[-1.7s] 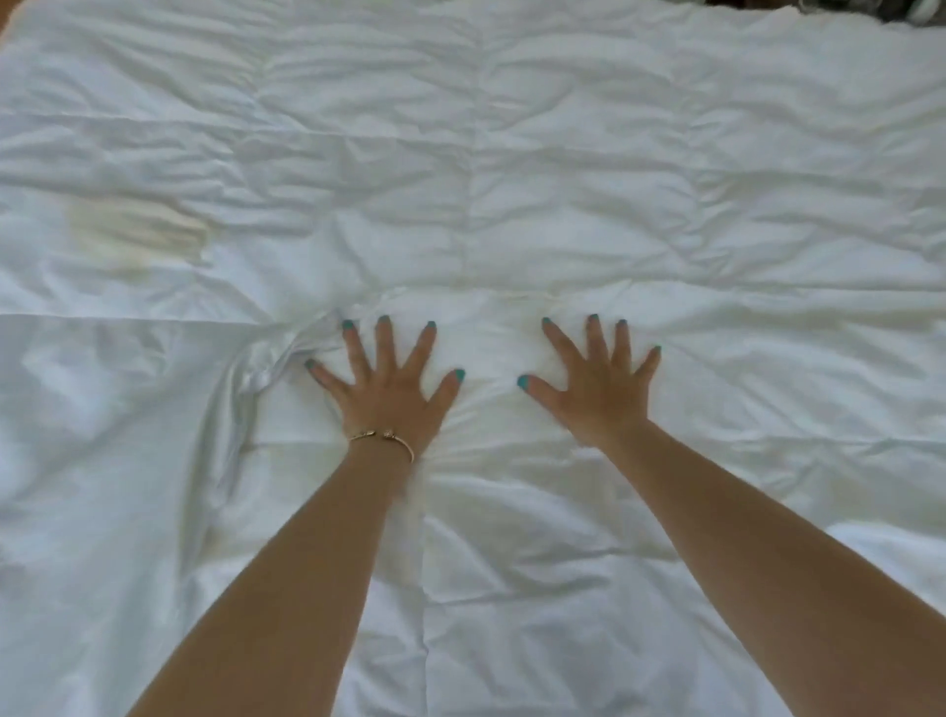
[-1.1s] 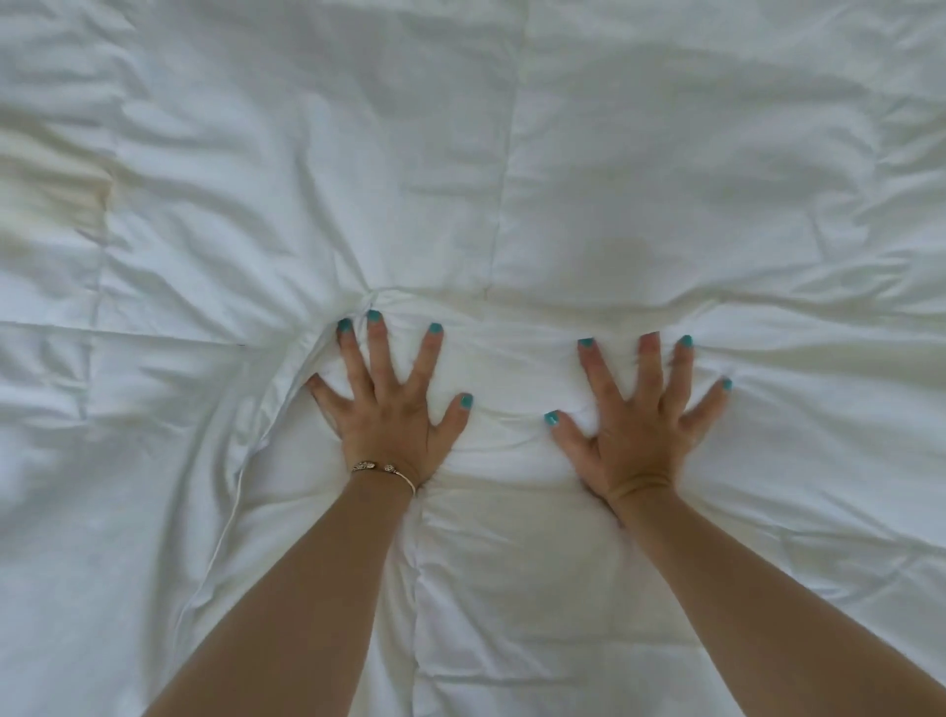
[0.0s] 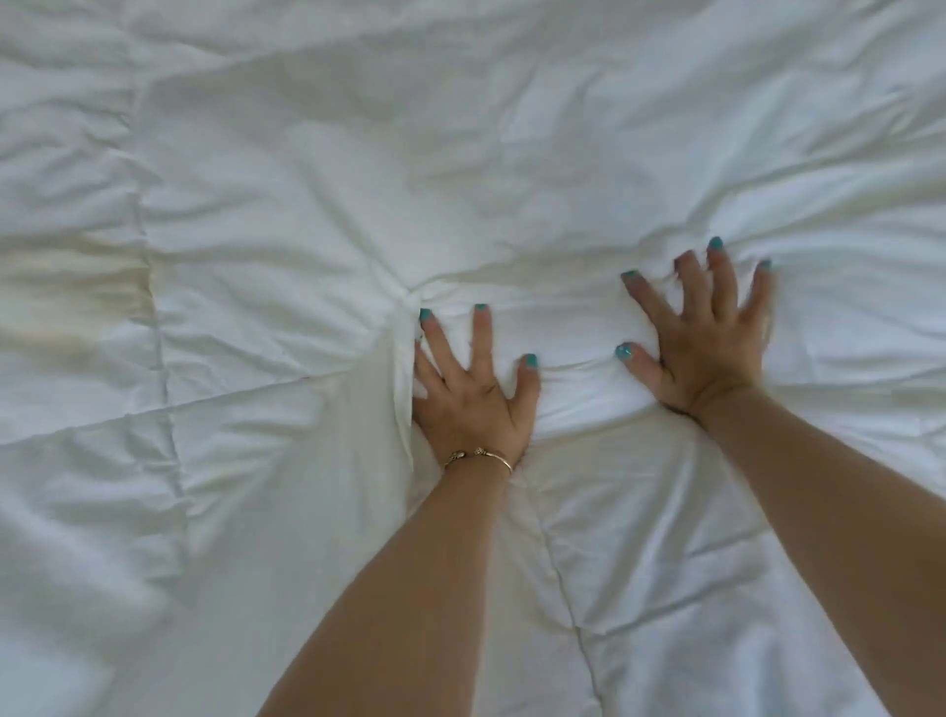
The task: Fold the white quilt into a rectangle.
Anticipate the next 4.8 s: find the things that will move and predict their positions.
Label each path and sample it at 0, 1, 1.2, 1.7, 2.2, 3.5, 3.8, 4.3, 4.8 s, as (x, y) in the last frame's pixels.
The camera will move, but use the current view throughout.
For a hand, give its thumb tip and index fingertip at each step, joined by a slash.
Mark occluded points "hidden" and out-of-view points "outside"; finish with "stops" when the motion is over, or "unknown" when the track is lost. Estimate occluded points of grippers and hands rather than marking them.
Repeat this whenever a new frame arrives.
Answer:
white quilt: (525, 288) (486, 335) (461, 366) (469, 394) (408, 397) outside (17, 505) (232, 393) (423, 361)
left hand: (520, 357)/(473, 313) outside outside outside outside outside outside outside (198, 607)/(213, 525)
right hand: (617, 335)/(632, 277) (507, 641)/(503, 523) (505, 641)/(502, 520) outside (55, 645)/outside outside outside (113, 603)/(138, 471) (349, 526)/(371, 445)

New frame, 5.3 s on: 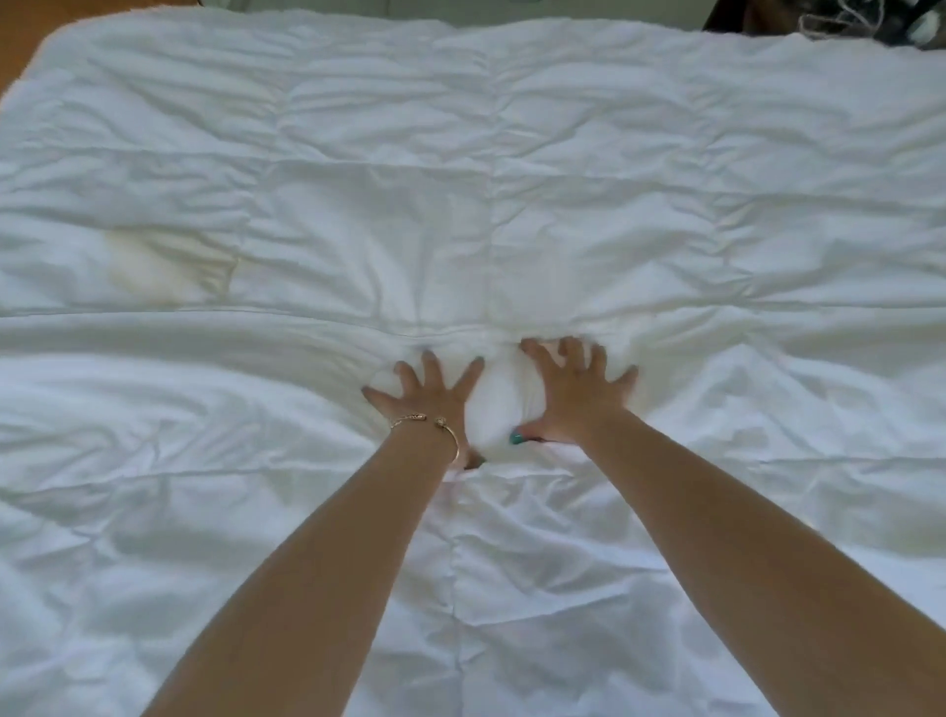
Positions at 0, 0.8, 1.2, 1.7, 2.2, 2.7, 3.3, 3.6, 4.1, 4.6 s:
white quilt: (495, 340) (548, 331) (557, 346) (556, 356) stops
left hand: (477, 462)/(474, 355) (495, 410)/(505, 326) (616, 512)/(574, 453) (603, 515)/(567, 455) (623, 514)/(587, 451) outside/(456, 679) outside/(459, 636) outside/(461, 634) outside/(526, 689) outside/(522, 695)
right hand: (510, 436)/(528, 339) (566, 401)/(569, 347) (710, 489)/(716, 431) (665, 524)/(664, 462) (672, 503)/(667, 453) outside outside/(631, 706) outside/(626, 705) outside/(625, 691) outside/(611, 693)

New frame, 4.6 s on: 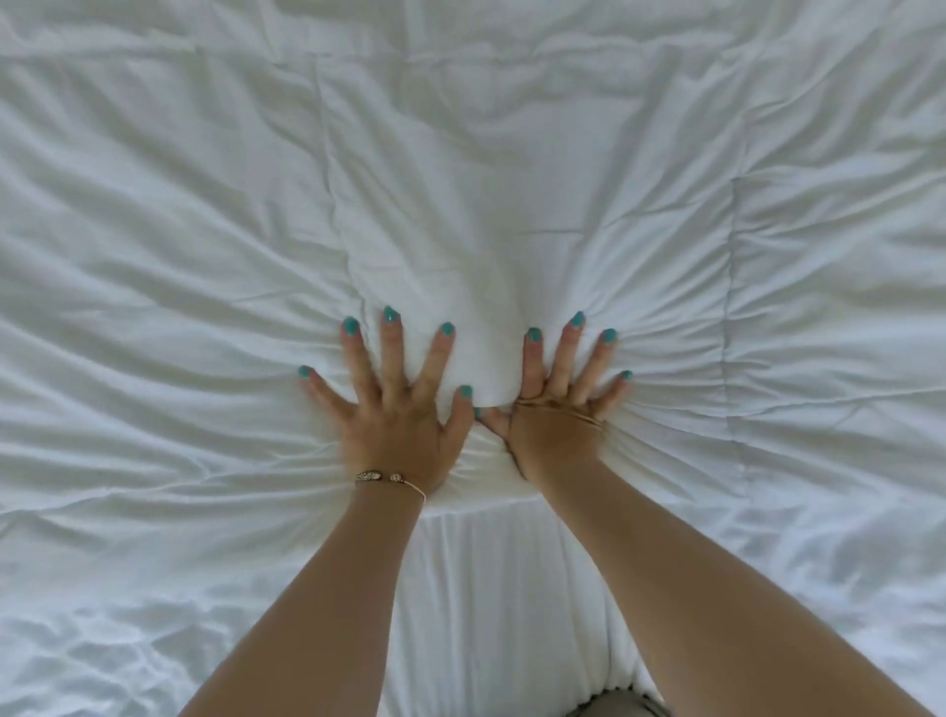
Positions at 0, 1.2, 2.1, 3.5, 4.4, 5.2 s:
left hand: (461, 384)/(435, 322) (401, 676)/(366, 632) outside outside outside outside
right hand: (465, 408)/(537, 322) (566, 678)/(587, 611) outside outside outside outside

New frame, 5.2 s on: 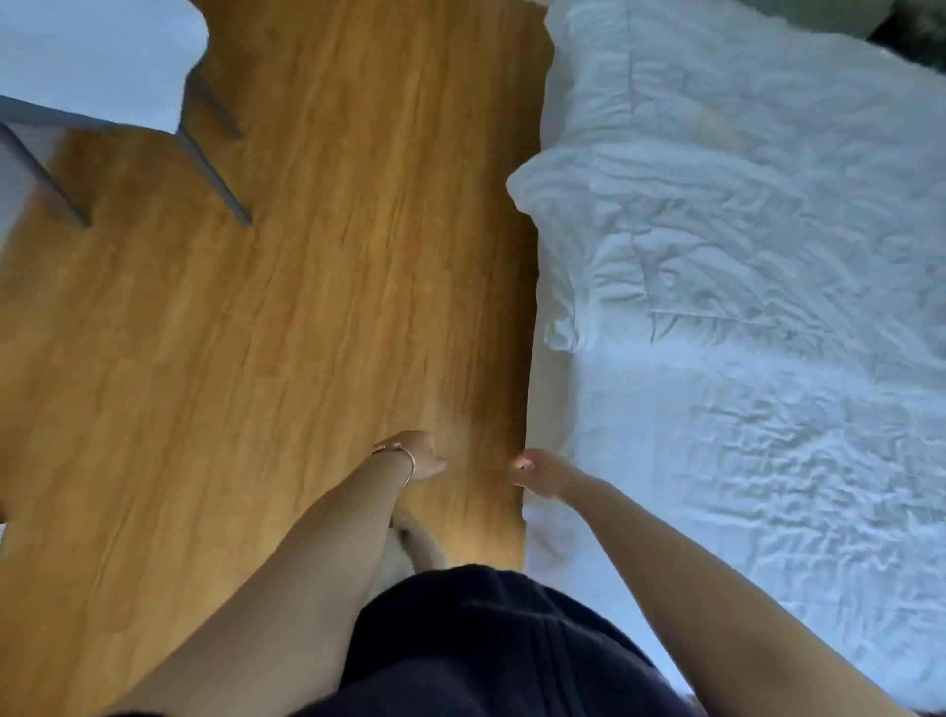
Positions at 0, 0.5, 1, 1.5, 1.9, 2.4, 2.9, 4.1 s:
white quilt: (783, 200) (783, 200) (783, 200) (783, 200) (727, 191) (751, 180) (725, 189) (685, 220)
left hand: (440, 463)/(428, 470) (432, 349)/(420, 363) (568, 227)/(560, 235) (587, 157)/(596, 149) (613, 151)/(634, 123) (687, 56)/(717, 74) (610, 170)/(641, 172) (585, 165)/(624, 168)
right hand: (504, 475)/(513, 468) (509, 387)/(509, 391) (587, 247)/(591, 253) (593, 247)/(604, 261) (581, 237)/(597, 249) (607, 223)/(624, 228) (560, 259)/(592, 277) (549, 308)/(559, 308)

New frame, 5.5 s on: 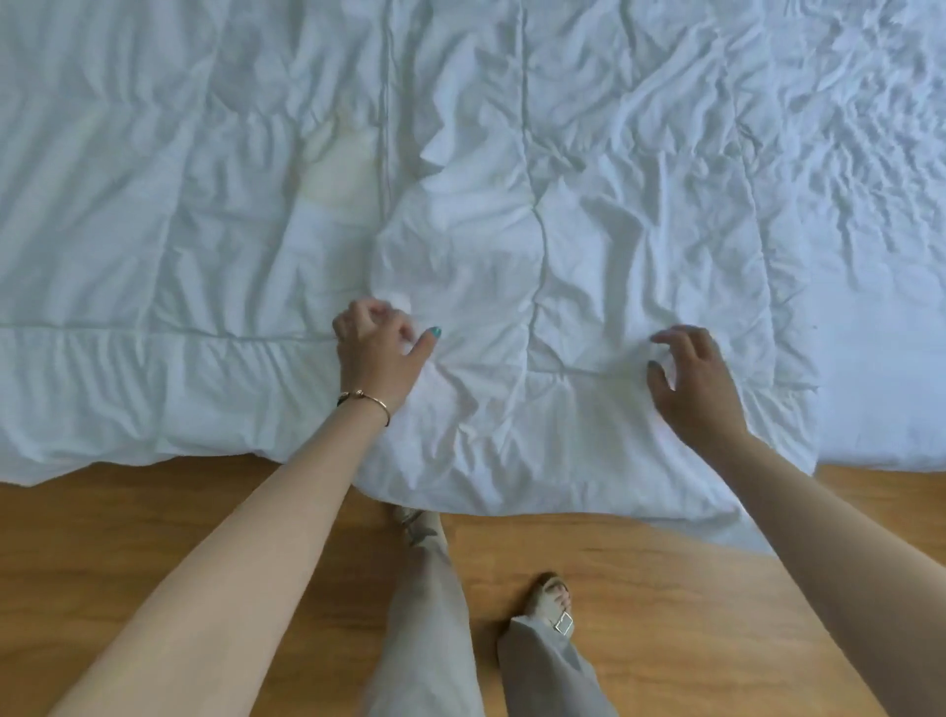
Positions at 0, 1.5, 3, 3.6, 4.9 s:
white quilt: (414, 192) (434, 122) (441, 90) (441, 90) outside
left hand: (434, 334)/(407, 339) (441, 277)/(432, 243) (351, 680)/(348, 673) outside/(12, 678) outside
right hand: (655, 369)/(656, 343) (384, 158)/(398, 123) (406, 662)/(425, 602) (104, 634)/(159, 590) outside

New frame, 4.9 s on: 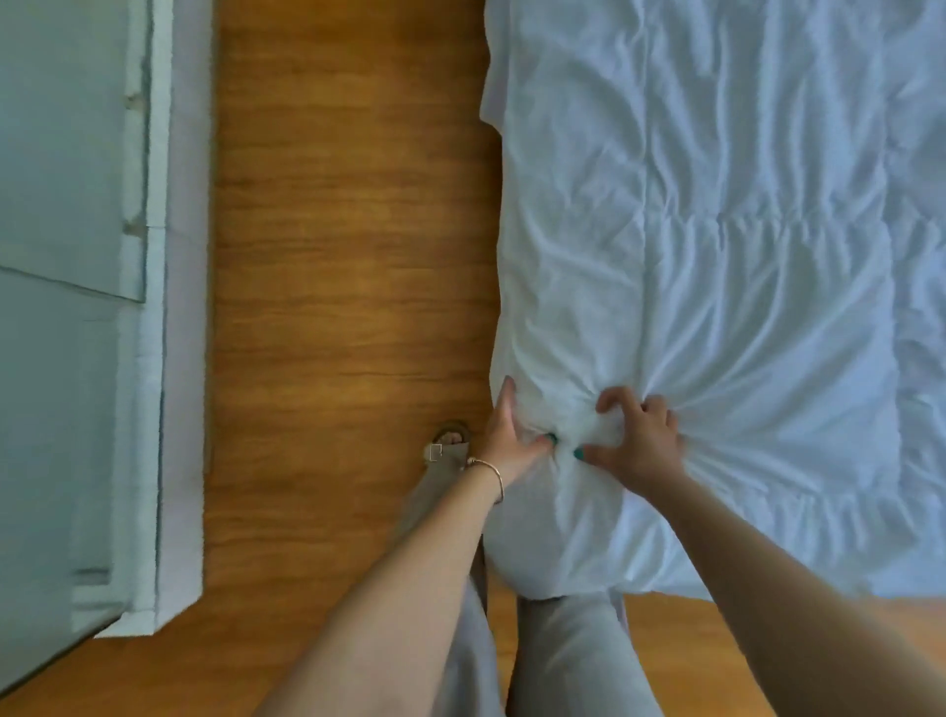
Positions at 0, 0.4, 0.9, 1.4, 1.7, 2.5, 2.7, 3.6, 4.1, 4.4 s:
white quilt: (754, 251) (769, 290) outside outside outside outside outside outside outside outside
left hand: (560, 440)/(506, 383) (558, 457)/(506, 386) (687, 518)/(715, 444) outside outside outside outside outside outside outside
right hand: (578, 453)/(603, 414) (579, 455)/(604, 415) (629, 638)/(727, 532) outside outside outside outside outside outside outside

